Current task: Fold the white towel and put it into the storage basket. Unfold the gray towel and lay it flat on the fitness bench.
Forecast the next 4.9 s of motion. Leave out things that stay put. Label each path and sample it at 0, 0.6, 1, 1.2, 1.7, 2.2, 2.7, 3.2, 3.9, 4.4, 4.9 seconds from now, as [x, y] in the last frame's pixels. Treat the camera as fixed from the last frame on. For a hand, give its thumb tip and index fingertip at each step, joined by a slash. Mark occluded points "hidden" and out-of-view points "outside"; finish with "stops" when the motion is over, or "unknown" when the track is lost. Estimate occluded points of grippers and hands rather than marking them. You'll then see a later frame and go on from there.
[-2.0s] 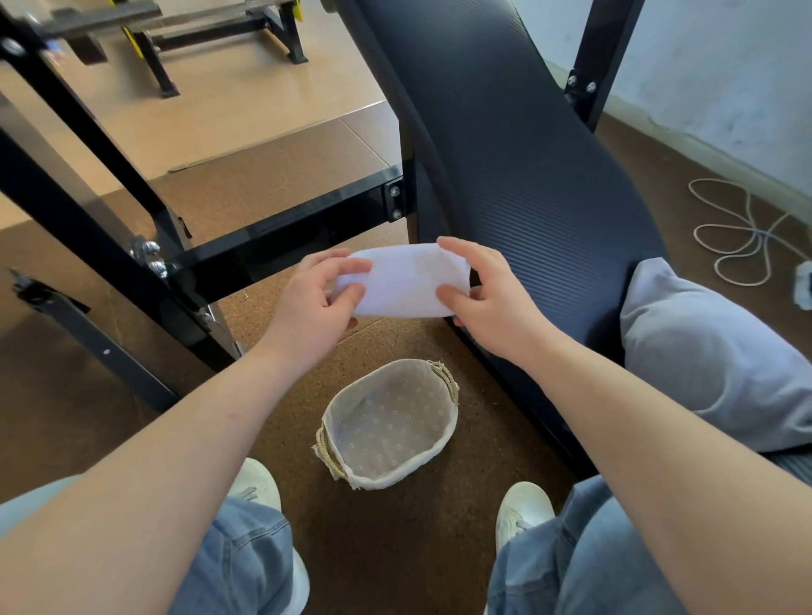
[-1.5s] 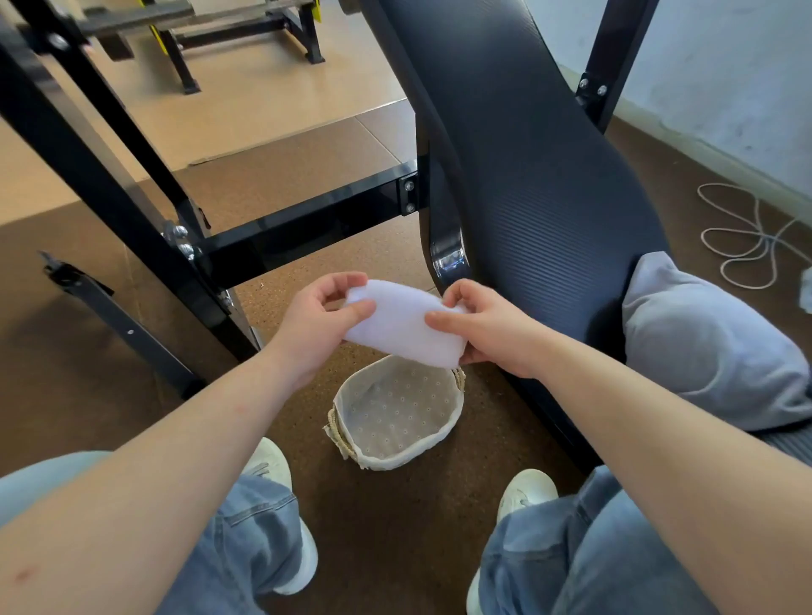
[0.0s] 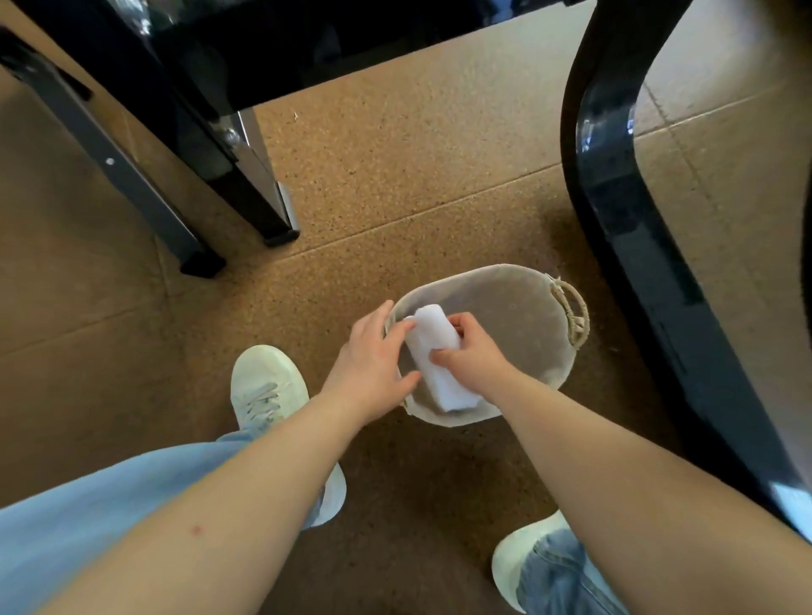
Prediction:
folded white towel: [439, 358] [424, 360] [424, 359] [418, 359] [411, 364] [420, 351] [427, 358] stops
left hand: [421, 367]/[410, 310] [417, 376]/[396, 310] [415, 379]/[394, 310] [415, 379]/[395, 310] [414, 376]/[394, 310] [418, 380]/[395, 310] [422, 384]/[410, 309] [454, 360]/[453, 272] outside outside outside
right hand: [429, 349]/[440, 324] [421, 347]/[445, 313] [438, 364]/[429, 313] [430, 369]/[421, 312] [413, 383]/[393, 323] [431, 398]/[401, 381] [440, 388]/[408, 355] [520, 340]/[497, 261] unknown

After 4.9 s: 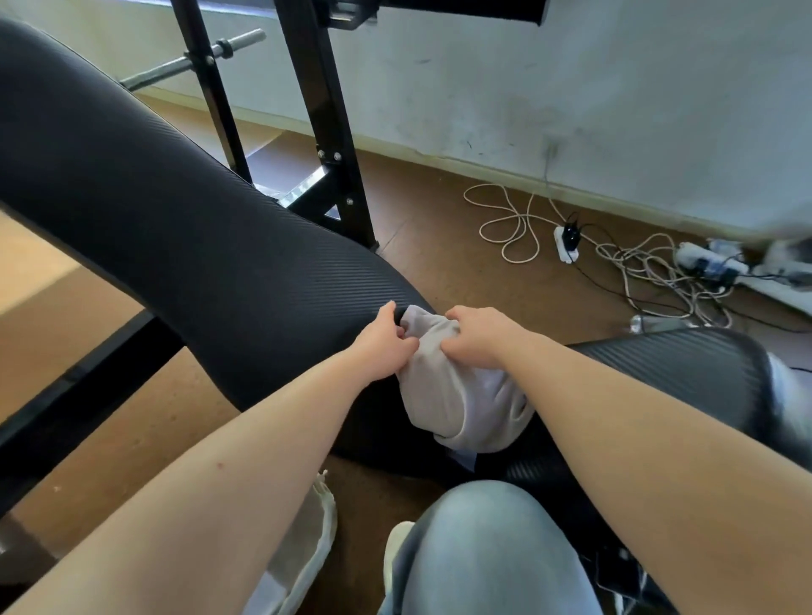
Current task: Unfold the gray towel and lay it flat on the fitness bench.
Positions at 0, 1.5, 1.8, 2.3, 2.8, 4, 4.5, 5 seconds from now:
gray towel: [457, 387] [440, 393] [424, 407] [438, 398] [430, 417] [413, 437] [404, 413] [375, 424]
crumpled white towel: hidden hidden [422, 360] [422, 360] [422, 360] [414, 406] [445, 408] [455, 510]
left hand: [416, 337]/[391, 297] [410, 393]/[377, 364] [395, 344]/[384, 350] [395, 368]/[367, 352] [391, 375]/[398, 366] [380, 414]/[383, 361] [344, 375]/[326, 362] [304, 368]/[297, 370]
right hand: [453, 339]/[451, 325] [464, 323]/[469, 329] [481, 350]/[456, 326] [468, 348]/[471, 342] [426, 390]/[411, 329] [419, 418]/[422, 354] [468, 386]/[461, 356] [404, 403]/[426, 383]

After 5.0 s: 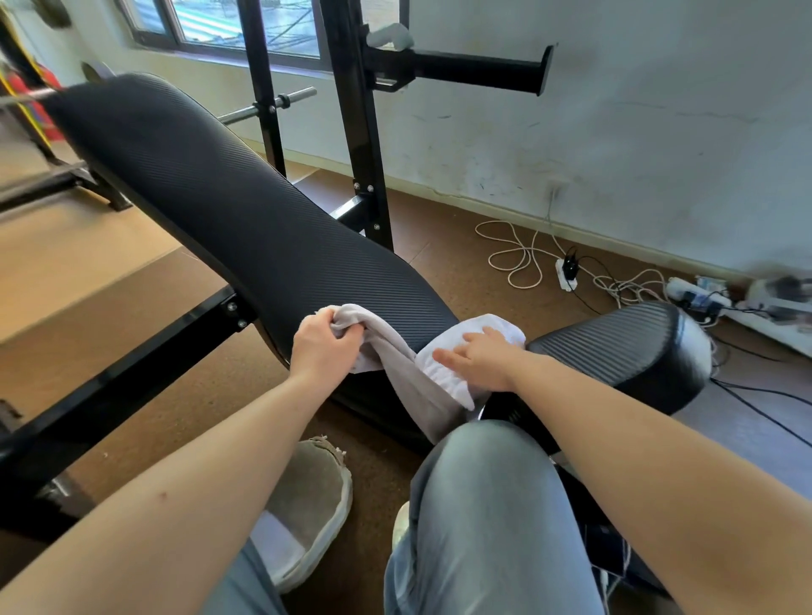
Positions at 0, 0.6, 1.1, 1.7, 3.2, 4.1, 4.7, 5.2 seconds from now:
gray towel: [403, 370] [399, 361] [384, 354] [368, 364] [320, 356] [289, 366] [294, 384] [333, 328]
crumpled white towel: [467, 353] [461, 370] stops
left hand: [357, 321]/[351, 323] [359, 363]/[360, 318] [328, 309]/[339, 313] [294, 293]/[318, 301] [289, 259]/[294, 269] [265, 296]/[262, 281] [281, 239]/[258, 221] [256, 254]/[274, 262]
right hand: [428, 348]/[442, 350] [417, 363]/[434, 383] [407, 355]/[412, 371] [398, 369]/[423, 394] [308, 319]/[312, 315] [356, 263]/[357, 263] [274, 271]/[263, 251] [302, 159]/[318, 163]

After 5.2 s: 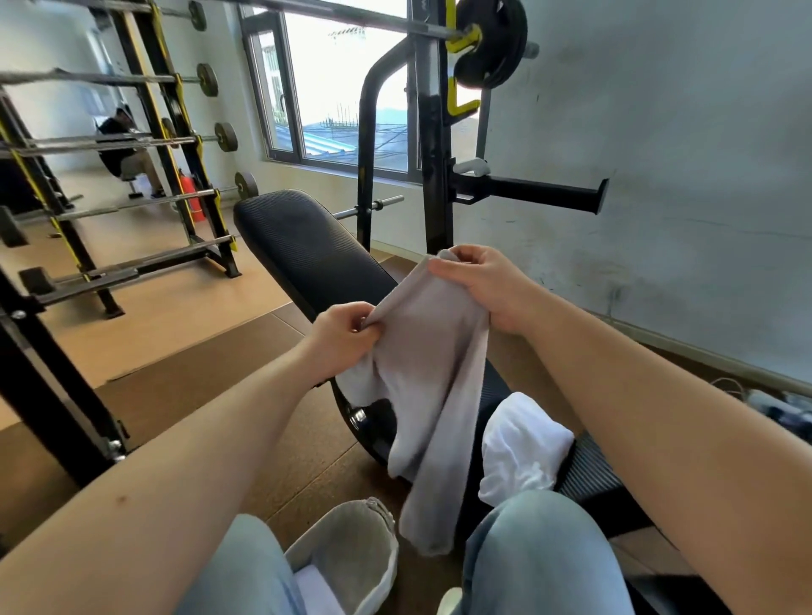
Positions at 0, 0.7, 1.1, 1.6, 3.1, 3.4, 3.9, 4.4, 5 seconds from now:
gray towel: [429, 380] [437, 344] [465, 260] [423, 269] [352, 300] [352, 306] [375, 317] stops
left hand: [378, 322]/[389, 329] [346, 225]/[336, 223] [326, 98]/[321, 113] [309, 175]/[299, 181] [281, 245]/[282, 238] [318, 264]/[301, 241] [336, 274]/[329, 261] [406, 329]/[402, 312] [426, 404]/[428, 394]
right hand: [425, 264]/[435, 267] [543, 154]/[526, 153] [585, 61]/[576, 60] [479, 117]/[470, 118] [335, 237]/[337, 227] [324, 244]/[331, 228] [361, 252]/[370, 236] [421, 305]/[426, 283] [466, 366]/[473, 346]

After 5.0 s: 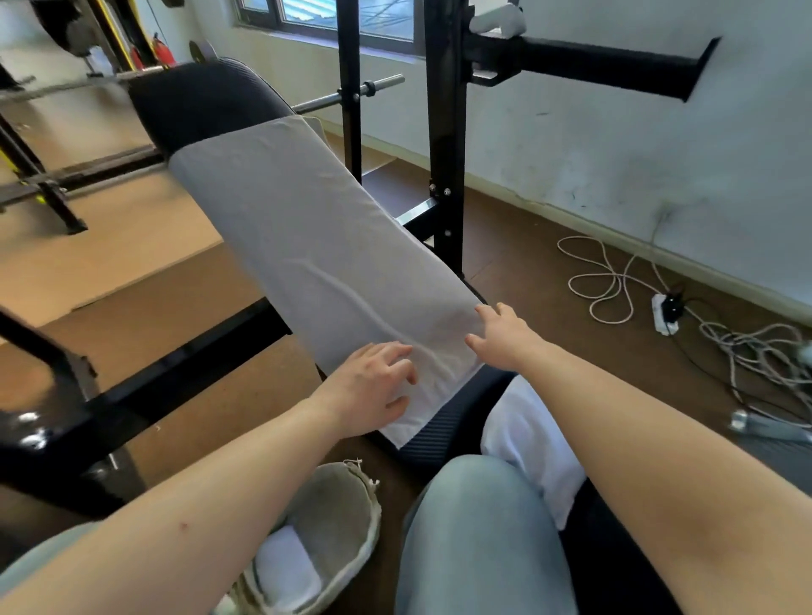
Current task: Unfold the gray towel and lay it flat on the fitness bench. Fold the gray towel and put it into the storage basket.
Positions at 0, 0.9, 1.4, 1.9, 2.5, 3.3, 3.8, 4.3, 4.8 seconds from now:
gray towel: [332, 266] [326, 257] [329, 238] [311, 222] [310, 233] [297, 209] [277, 180] [266, 248] [265, 399]
left hand: [406, 395]/[410, 378] [382, 356]/[380, 362] [262, 206]/[268, 219] [172, 150]/[173, 155] [161, 151]/[165, 154] [155, 135]/[152, 131] [73, 75]/[66, 73] outside [16, 348]/[7, 346]
right hand: [468, 334]/[480, 303] [506, 303]/[490, 291] [442, 176]/[437, 174] [358, 126]/[356, 124] [317, 117]/[318, 122] [339, 100]/[328, 92] [366, 31]/[364, 26] [391, 78]/[389, 66] [375, 280]/[377, 282]

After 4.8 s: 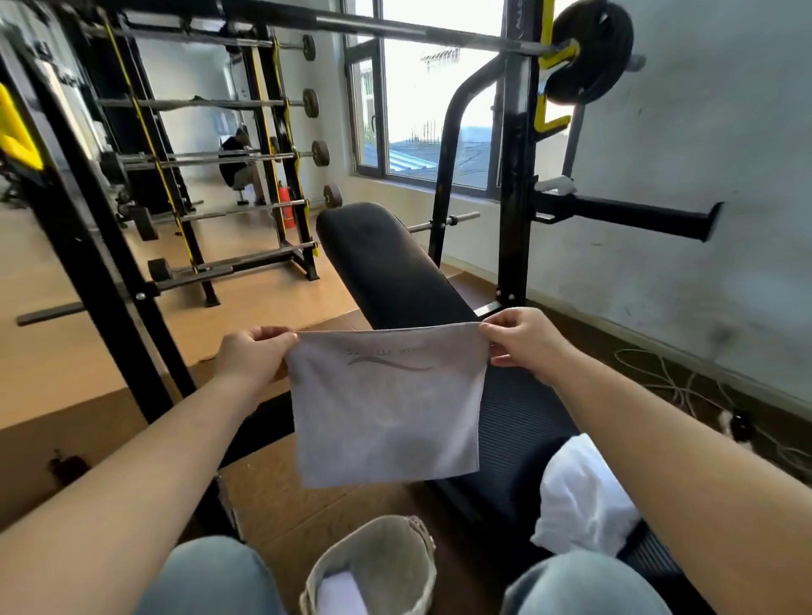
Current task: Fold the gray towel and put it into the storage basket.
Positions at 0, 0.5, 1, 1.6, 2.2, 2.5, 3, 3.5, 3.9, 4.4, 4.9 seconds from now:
gray towel: [388, 403] [365, 454] [380, 459] [363, 443] [362, 456] [357, 447] [365, 457] [360, 445] [349, 438] [362, 450] [356, 439]
left hand: [296, 332]/[293, 330] [285, 384]/[289, 388] [299, 440]/[328, 432] [342, 407]/[342, 402] [350, 411]/[348, 401] [346, 404]/[347, 394] [339, 414]/[341, 409] [331, 440]/[336, 432] [312, 408]/[328, 400] [344, 421]/[343, 422] [325, 426]/[319, 414]
right hand: [479, 323]/[479, 326] [448, 383]/[440, 387] [442, 410]/[438, 411] [379, 392]/[378, 394] [355, 406]/[355, 402] [353, 408]/[351, 401] [372, 409]/[365, 400] [376, 408]/[371, 399] [391, 406]/[378, 402] [391, 405]/[386, 400] [386, 414]/[392, 394]

